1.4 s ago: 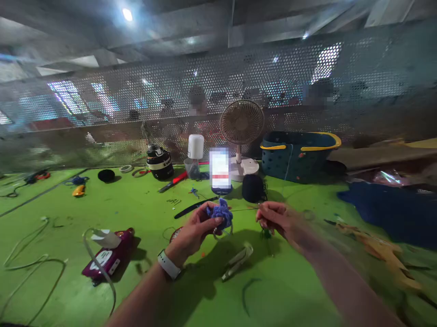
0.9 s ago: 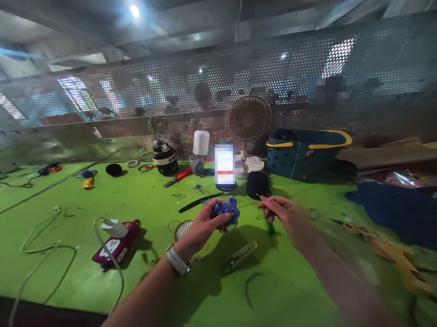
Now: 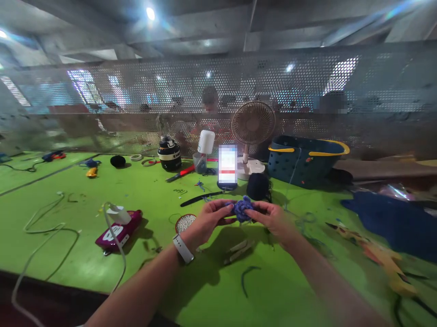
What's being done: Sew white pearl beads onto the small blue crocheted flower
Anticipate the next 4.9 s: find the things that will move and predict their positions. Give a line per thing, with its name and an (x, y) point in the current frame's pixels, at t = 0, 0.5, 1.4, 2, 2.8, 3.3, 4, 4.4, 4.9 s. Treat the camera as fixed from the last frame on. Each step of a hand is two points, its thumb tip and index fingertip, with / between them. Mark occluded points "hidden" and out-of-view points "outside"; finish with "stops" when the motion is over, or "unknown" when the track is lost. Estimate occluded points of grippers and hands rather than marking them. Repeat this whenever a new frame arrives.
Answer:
blue crocheted flower: (243, 209) (235, 223) (235, 220) (243, 213) (237, 221) (235, 218) (239, 212) (232, 211) (230, 210)
sewing needle with thread: hidden hidden (229, 202) (249, 196) (279, 186) (269, 197) (258, 210) (249, 216) (248, 222)
left hand: (237, 208)/(239, 203) (236, 207)/(233, 210) (229, 199)/(230, 204) (244, 220)/(243, 211) (231, 219)/(234, 218) (231, 210)/(233, 212) (242, 213)/(237, 208) (236, 214)/(230, 210) (235, 214)/(229, 208)
right hand: (244, 212)/(243, 210) (237, 226)/(236, 220) (238, 225)/(236, 219) (248, 203)/(248, 207) (286, 186)/(280, 186) (241, 215)/(239, 218) (259, 209)/(252, 209) (255, 211)/(246, 205) (250, 220)/(243, 227)

